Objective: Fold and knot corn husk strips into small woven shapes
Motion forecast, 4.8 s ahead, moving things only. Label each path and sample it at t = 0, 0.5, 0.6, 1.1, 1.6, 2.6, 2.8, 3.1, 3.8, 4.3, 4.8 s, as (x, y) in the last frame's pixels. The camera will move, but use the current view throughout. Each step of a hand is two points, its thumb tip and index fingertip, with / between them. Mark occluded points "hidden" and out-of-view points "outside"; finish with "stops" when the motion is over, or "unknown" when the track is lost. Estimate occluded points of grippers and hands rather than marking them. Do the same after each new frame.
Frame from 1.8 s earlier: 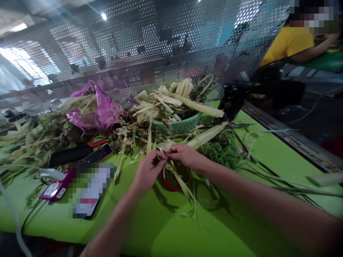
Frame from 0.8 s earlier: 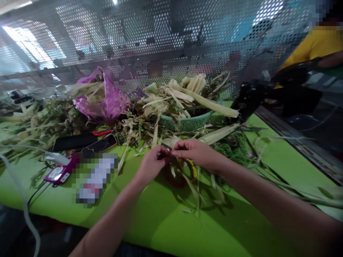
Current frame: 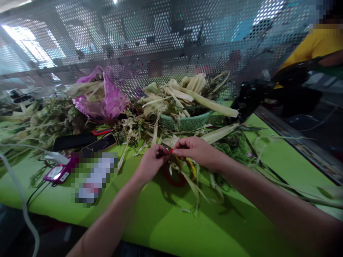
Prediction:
left hand: (171, 157)/(167, 154) (171, 158)/(170, 156) (171, 158)/(170, 155) (171, 159)/(170, 156) (168, 158)/(167, 155) (164, 158)/(170, 154) (164, 156)/(171, 153) stops
right hand: (173, 152)/(175, 155) (171, 152)/(175, 161) (174, 150)/(176, 157) (177, 155)/(173, 157) (178, 157)/(176, 159) (177, 152)/(170, 148) (174, 154)/(169, 146) (173, 152)/(172, 145) (176, 152)/(172, 152) (177, 153)/(173, 153) (180, 153)/(177, 154)

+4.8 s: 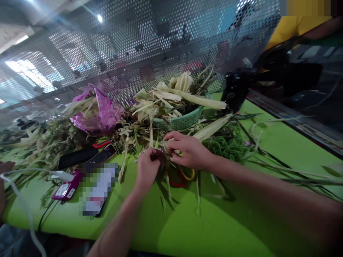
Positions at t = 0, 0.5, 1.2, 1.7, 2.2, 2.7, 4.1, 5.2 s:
left hand: (160, 158)/(162, 156) (159, 156)/(159, 155) (161, 154)/(161, 154) (160, 153)/(158, 152) (164, 155)/(165, 153) (166, 155)/(167, 154) (164, 153)/(163, 153) (165, 159)/(165, 155)
right hand: (175, 154)/(172, 155) (167, 152)/(169, 149) (171, 149)/(171, 151) (166, 151)/(170, 153) (165, 150)/(170, 153) (166, 149)/(171, 152) (170, 156)/(167, 153) (170, 156)/(168, 155)

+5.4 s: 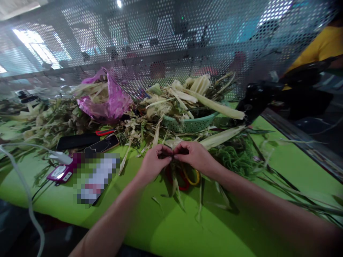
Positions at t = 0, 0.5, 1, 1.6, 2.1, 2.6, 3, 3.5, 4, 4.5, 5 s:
knotted corn husk strip: (174, 156) (173, 156) (173, 157) (171, 156) (171, 156) (169, 156) (169, 154) (169, 151) (169, 151) (175, 153) (177, 151)
left hand: (171, 159)/(172, 154) (170, 158)/(170, 153) (168, 159)/(172, 153) (170, 157)/(170, 152) (169, 159)/(169, 153) (162, 155)/(164, 150) (164, 155)/(167, 154) (172, 151)/(170, 152) (169, 154)/(169, 154) (174, 156)/(174, 155) (177, 157)/(174, 155)
right hand: (177, 156)/(175, 155) (176, 156)/(174, 156) (178, 155)/(176, 156) (176, 155)/(176, 156) (176, 158)/(174, 156) (187, 153)/(182, 156) (180, 151)/(178, 149) (179, 147)/(179, 144) (173, 153)/(172, 145) (174, 146)/(178, 147) (175, 144)/(179, 147)

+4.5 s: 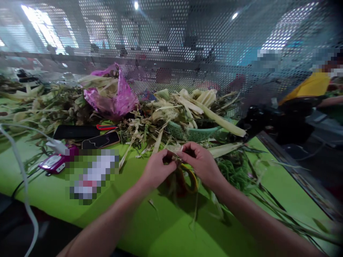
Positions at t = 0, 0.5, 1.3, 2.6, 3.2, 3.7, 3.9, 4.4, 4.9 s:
knotted corn husk strip: (177, 159) (180, 158) (178, 158) (179, 155) (170, 147) (157, 144) (156, 143) stops
scissors with red and yellow handles: (182, 177) (182, 177) (182, 177) (182, 177) (182, 177) (182, 177) (173, 166) (191, 186) (194, 206)
left hand: (176, 162)/(177, 161) (180, 163)/(177, 161) (179, 165)/(177, 162) (179, 159)/(177, 158) (169, 149)/(168, 150) (159, 142)/(158, 145) (157, 142)/(156, 144) stops
right hand: (179, 152)/(182, 154) (180, 151)/(184, 154) (178, 154)/(181, 159) (179, 154)/(182, 158) (184, 164)/(186, 167) (190, 179)/(189, 182) (183, 187)/(181, 183) (216, 215)/(201, 189) outside/(188, 196)

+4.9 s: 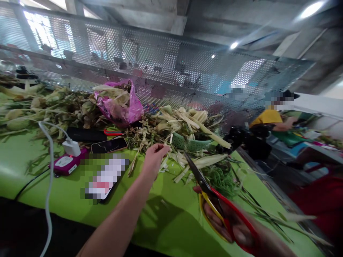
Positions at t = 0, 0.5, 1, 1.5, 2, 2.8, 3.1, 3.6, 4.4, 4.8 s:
scissors with red and yellow handles: (210, 194) (198, 177) (194, 173) (195, 169) (200, 169) (202, 168) (201, 167) (203, 170) (202, 170) (188, 183)
left hand: (172, 146)/(169, 148) (172, 147)/(169, 149) (172, 148)/(170, 149) (174, 151)/(172, 152) (172, 150)/(171, 151) (171, 153)/(173, 152) (172, 153)/(173, 154) (171, 153)/(172, 153) (171, 154)/(174, 154) (170, 149)/(168, 147)
right hand: (236, 230)/(198, 193) (203, 197)/(192, 174) (191, 187)/(190, 169) (194, 181)/(193, 165) (199, 179)/(198, 164) (207, 176)/(203, 163) (208, 176)/(202, 163) (204, 178)/(202, 166) (205, 178)/(200, 166) (199, 191)/(191, 178)

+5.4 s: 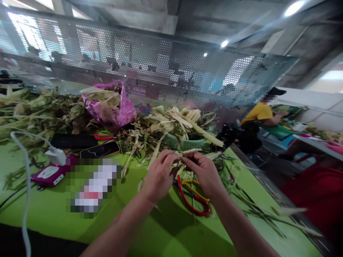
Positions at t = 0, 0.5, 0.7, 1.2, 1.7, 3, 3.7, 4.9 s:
knotted corn husk strip: (180, 156) (180, 161) (181, 162) (180, 164) (182, 164) (171, 155) (176, 159) (176, 160)
scissors with red and yellow handles: (184, 185) (184, 185) (184, 185) (184, 185) (184, 185) (202, 179) (195, 176) (197, 176)
left hand: (173, 167)/(179, 160) (181, 163)/(178, 161) (181, 163)/(178, 164) (178, 171)/(182, 170) (178, 169)/(181, 171) (170, 156)/(169, 158) (177, 159)/(175, 162) (177, 159)/(175, 162)
right hand: (182, 157)/(182, 159) (183, 163)/(183, 163) (187, 161)/(185, 155) (184, 163)/(185, 167) (184, 159)/(186, 167) (208, 188)/(197, 171) (195, 181)/(186, 169) (193, 181)/(187, 172)

